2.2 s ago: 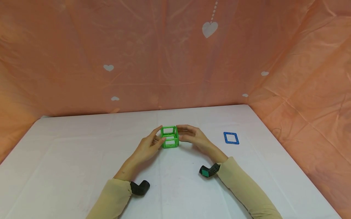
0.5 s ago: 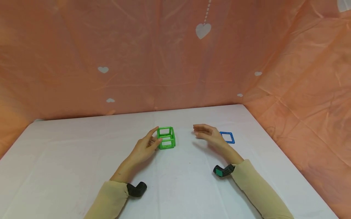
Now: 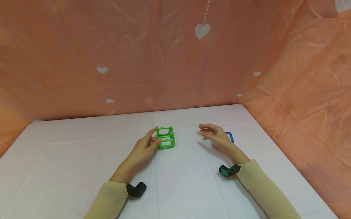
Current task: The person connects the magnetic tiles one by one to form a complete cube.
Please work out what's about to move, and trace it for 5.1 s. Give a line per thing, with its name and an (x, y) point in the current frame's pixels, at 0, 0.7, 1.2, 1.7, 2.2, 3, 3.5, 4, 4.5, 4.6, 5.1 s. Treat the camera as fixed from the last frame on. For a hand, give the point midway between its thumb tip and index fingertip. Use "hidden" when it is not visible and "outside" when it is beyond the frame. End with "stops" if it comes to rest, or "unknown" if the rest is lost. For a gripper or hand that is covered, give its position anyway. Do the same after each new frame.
blue square magnetic tile: (228, 137) (228, 137) (228, 137) (228, 137) (227, 137) (225, 138) (225, 137) (222, 136) (219, 134) (219, 134) (216, 132)
right hand: (198, 130) (208, 131) (213, 134) (217, 136) (220, 136) (222, 137) (221, 137) (218, 135) (216, 134) (215, 134) (212, 133)

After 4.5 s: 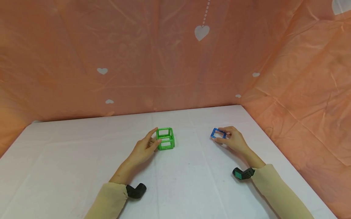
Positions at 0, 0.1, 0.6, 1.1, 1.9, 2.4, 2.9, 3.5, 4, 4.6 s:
blue square magnetic tile: (219, 134) (218, 134) (215, 133) (212, 132) (206, 130) (203, 129) (197, 129) (193, 129) (190, 128) (186, 128)
right hand: (215, 135) (215, 134) (212, 133) (209, 131) (202, 130) (199, 130) (193, 129) (189, 129) (186, 129) (182, 128)

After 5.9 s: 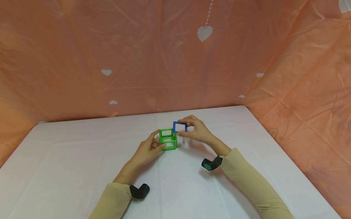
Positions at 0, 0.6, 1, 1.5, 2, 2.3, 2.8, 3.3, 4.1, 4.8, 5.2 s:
blue square magnetic tile: (180, 128) (177, 130) (173, 130) (170, 132) (168, 133) stops
right hand: (176, 128) (172, 130) (169, 130) (165, 132) (163, 134) (163, 136) (166, 137) (170, 139) (172, 142) (170, 131) (170, 131)

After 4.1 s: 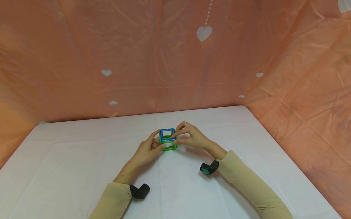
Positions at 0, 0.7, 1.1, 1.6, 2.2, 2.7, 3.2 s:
right hand: (171, 142) (170, 131) stops

